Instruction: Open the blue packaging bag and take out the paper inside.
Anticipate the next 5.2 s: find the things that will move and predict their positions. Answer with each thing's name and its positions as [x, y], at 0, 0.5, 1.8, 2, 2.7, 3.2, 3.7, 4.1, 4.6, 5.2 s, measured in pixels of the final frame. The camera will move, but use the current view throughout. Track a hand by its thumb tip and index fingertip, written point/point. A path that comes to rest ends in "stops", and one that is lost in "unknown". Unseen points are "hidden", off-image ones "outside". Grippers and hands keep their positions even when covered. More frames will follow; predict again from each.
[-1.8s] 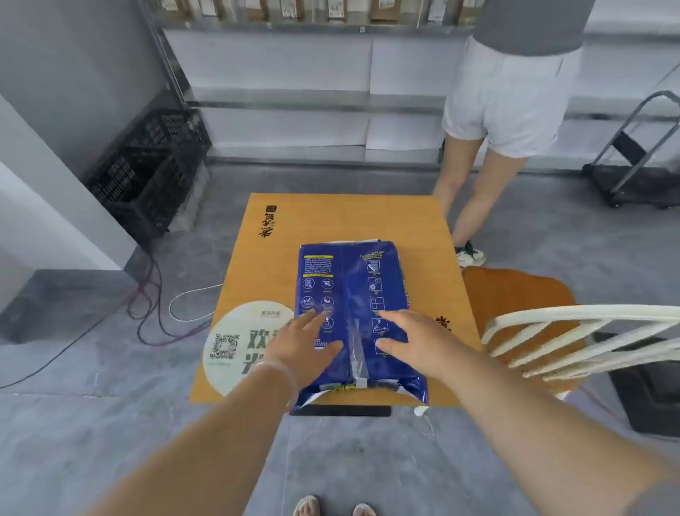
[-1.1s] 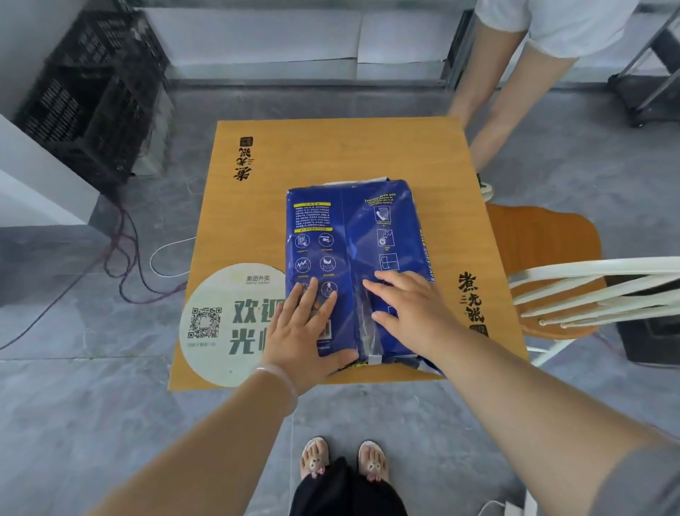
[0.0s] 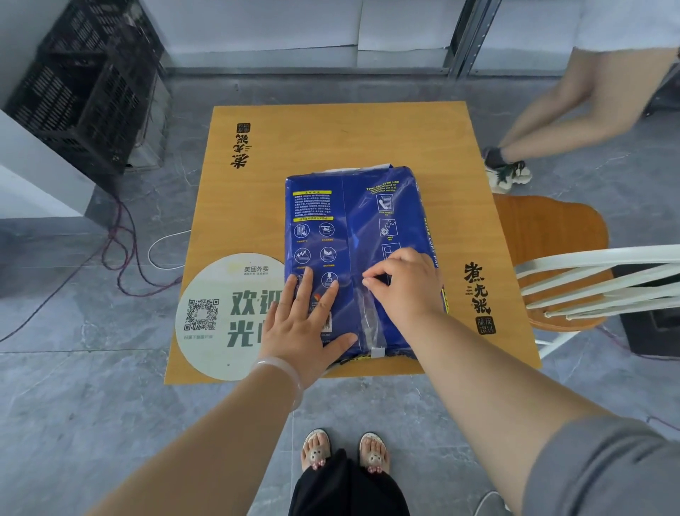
blue paper packaging bag: [355, 262] [356, 262] [357, 262] [357, 263] [362, 269] [362, 269] [359, 271] [360, 271] [365, 275] [361, 266]
left hand: [352, 330]/[333, 275] [353, 331]/[333, 276] [352, 330]/[334, 278] [352, 329]/[334, 277] [352, 332]/[335, 280] [353, 332]/[334, 280] [355, 347]/[340, 292] [352, 349]/[346, 297] [305, 315]/[311, 255] [293, 324]/[316, 282]
right hand: [365, 275]/[368, 269] [368, 274]/[371, 269] [364, 277]/[366, 278] [369, 289]/[372, 288] [382, 453]/[385, 448] [381, 402]/[363, 372] [381, 359]/[386, 298] [386, 346]/[388, 297] [436, 301]/[456, 242] [460, 332]/[427, 285]

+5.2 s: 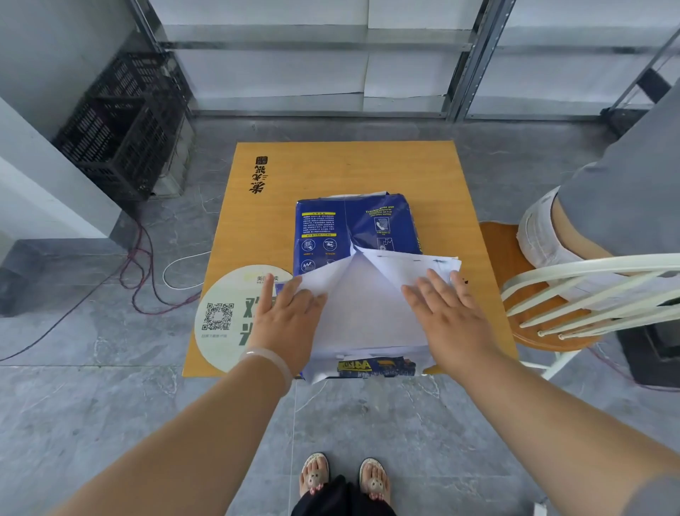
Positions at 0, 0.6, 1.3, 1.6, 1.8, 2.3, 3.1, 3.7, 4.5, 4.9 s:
left hand: [299, 322]/[320, 287] [316, 352]/[296, 301] [296, 351]/[301, 335] [288, 348]/[294, 337] [290, 349]/[293, 334] [287, 351]/[298, 353] [303, 342]/[292, 368] [305, 349]/[286, 375] [306, 346]/[303, 360] [311, 353]/[308, 356]
right hand: [445, 334]/[417, 293] [435, 337]/[427, 290] [444, 337]/[434, 323] [442, 338]/[441, 360] [434, 335]/[442, 356] [429, 335]/[438, 344] [431, 337]/[445, 355] [431, 337]/[440, 360] [427, 340]/[432, 344] [425, 343]/[427, 343]

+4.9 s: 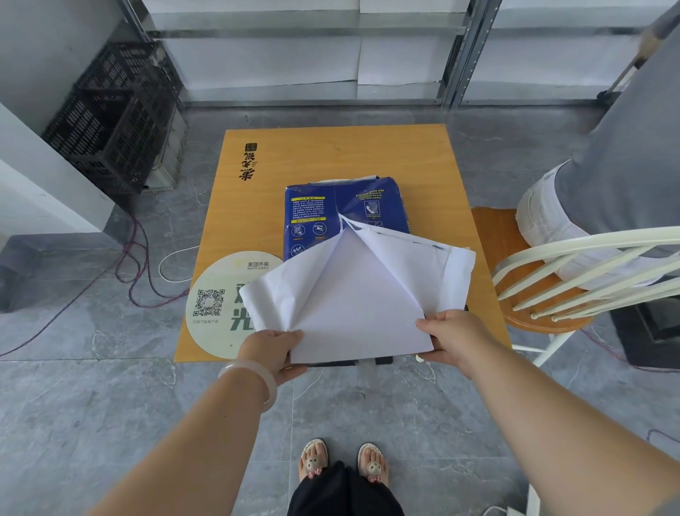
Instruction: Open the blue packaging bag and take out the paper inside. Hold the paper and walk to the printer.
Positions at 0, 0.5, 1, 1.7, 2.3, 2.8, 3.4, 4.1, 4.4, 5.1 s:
stack of white paper: [356, 301] [357, 303] [360, 310] [362, 380] outside hidden hidden hidden hidden hidden
left hand: [301, 336]/[298, 339] [305, 334]/[302, 337] [303, 345]/[306, 338] [291, 428]/[298, 429] outside unknown
right hand: [415, 324]/[417, 324] [412, 323]/[411, 323] [417, 334]/[415, 336] [434, 435]/[426, 425] outside unknown

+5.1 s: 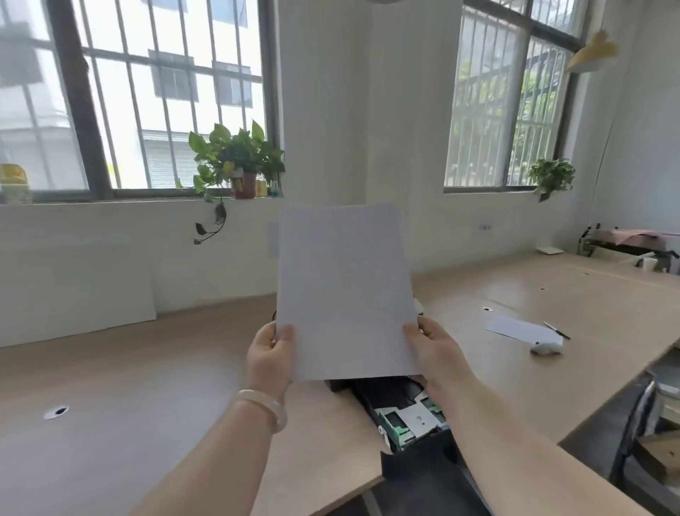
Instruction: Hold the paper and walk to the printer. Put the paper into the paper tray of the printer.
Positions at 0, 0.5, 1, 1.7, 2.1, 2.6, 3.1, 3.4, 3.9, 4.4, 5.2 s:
stack of white paper: [345, 289] [297, 306] [298, 362] [288, 371] [289, 385] [277, 361] [269, 358] [291, 373] [292, 370] [291, 388] [279, 362]
left hand: [291, 326]/[299, 328] [257, 341]/[264, 339] [265, 401]/[270, 394] [267, 387]/[268, 392] [273, 400]/[272, 397] [262, 385]/[264, 387] [271, 374]/[274, 378] [220, 386]/[233, 386] [260, 388]/[261, 393] [263, 409]/[259, 411] [247, 378]/[243, 381]
right hand: [408, 324]/[398, 322] [345, 326]/[338, 326] [323, 357]/[317, 361] [314, 376]/[308, 376] [305, 392]/[302, 387] [302, 371]/[300, 370] [295, 358]/[291, 355] [320, 365]/[316, 365] [323, 371]/[320, 371] [320, 394]/[320, 394] [317, 349]/[315, 353]

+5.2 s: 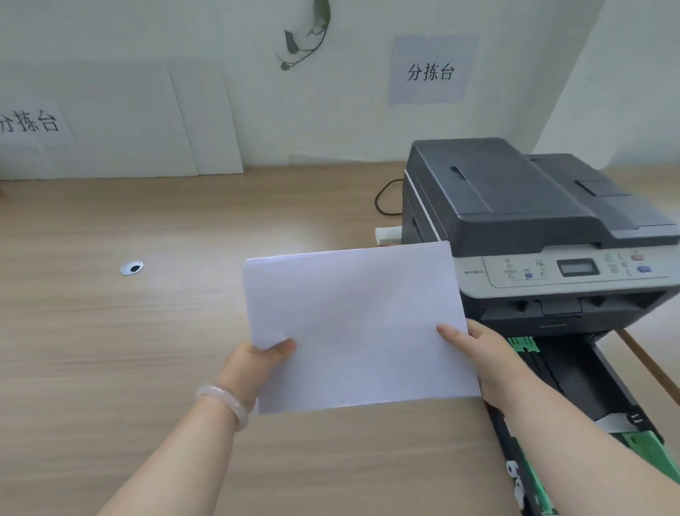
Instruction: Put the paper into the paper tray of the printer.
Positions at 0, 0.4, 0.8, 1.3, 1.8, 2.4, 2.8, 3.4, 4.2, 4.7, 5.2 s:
stack of white paper: [359, 327] [329, 313] [376, 342] [385, 344] [379, 344] [378, 367] [438, 440] outside [607, 443] [586, 420] [572, 420]
left hand: [298, 344]/[295, 339] [300, 362]/[303, 357] [296, 375]/[301, 363] [350, 358]/[349, 353] [349, 373]/[350, 370] [340, 375]/[339, 370] [409, 454]/[393, 438] outside [538, 429]/[552, 425] [529, 408]/[529, 401] [530, 409]/[511, 405]
right hand: [438, 324]/[430, 324] [382, 320]/[370, 316] [407, 351]/[403, 339] [418, 365]/[409, 356] [403, 378]/[399, 374] [424, 355]/[420, 355] [516, 425]/[499, 429] outside [670, 427]/[658, 429] [637, 397]/[626, 396] [622, 399]/[612, 392]

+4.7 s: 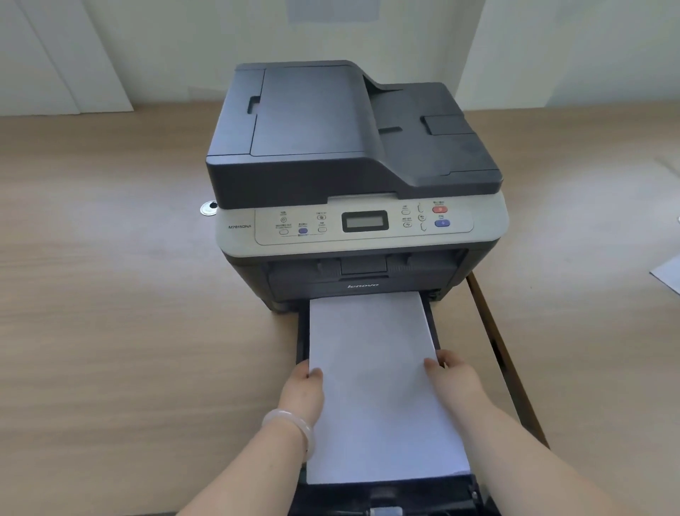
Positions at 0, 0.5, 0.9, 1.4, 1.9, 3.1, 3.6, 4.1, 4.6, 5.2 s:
black printer paper tray: [380, 402] [380, 402] [380, 402] [380, 402] [380, 402] [380, 402] [380, 402] [373, 398] [372, 362] [366, 337]
left hand: [314, 372]/[327, 364] [322, 372]/[318, 367] [317, 361]/[314, 365] [302, 426]/[303, 402] [322, 433]/[311, 391] [310, 443]/[310, 400] [303, 456]/[302, 412] outside/[307, 444] [304, 443]/[307, 382] [302, 372]/[259, 304]
right hand: [430, 362]/[425, 359] [422, 363]/[427, 354] [439, 366]/[436, 345] [460, 413]/[451, 390] [446, 419]/[445, 398] [449, 424]/[445, 399] [461, 453]/[461, 409] outside/[453, 450] [464, 432]/[449, 400] [441, 359]/[471, 299]

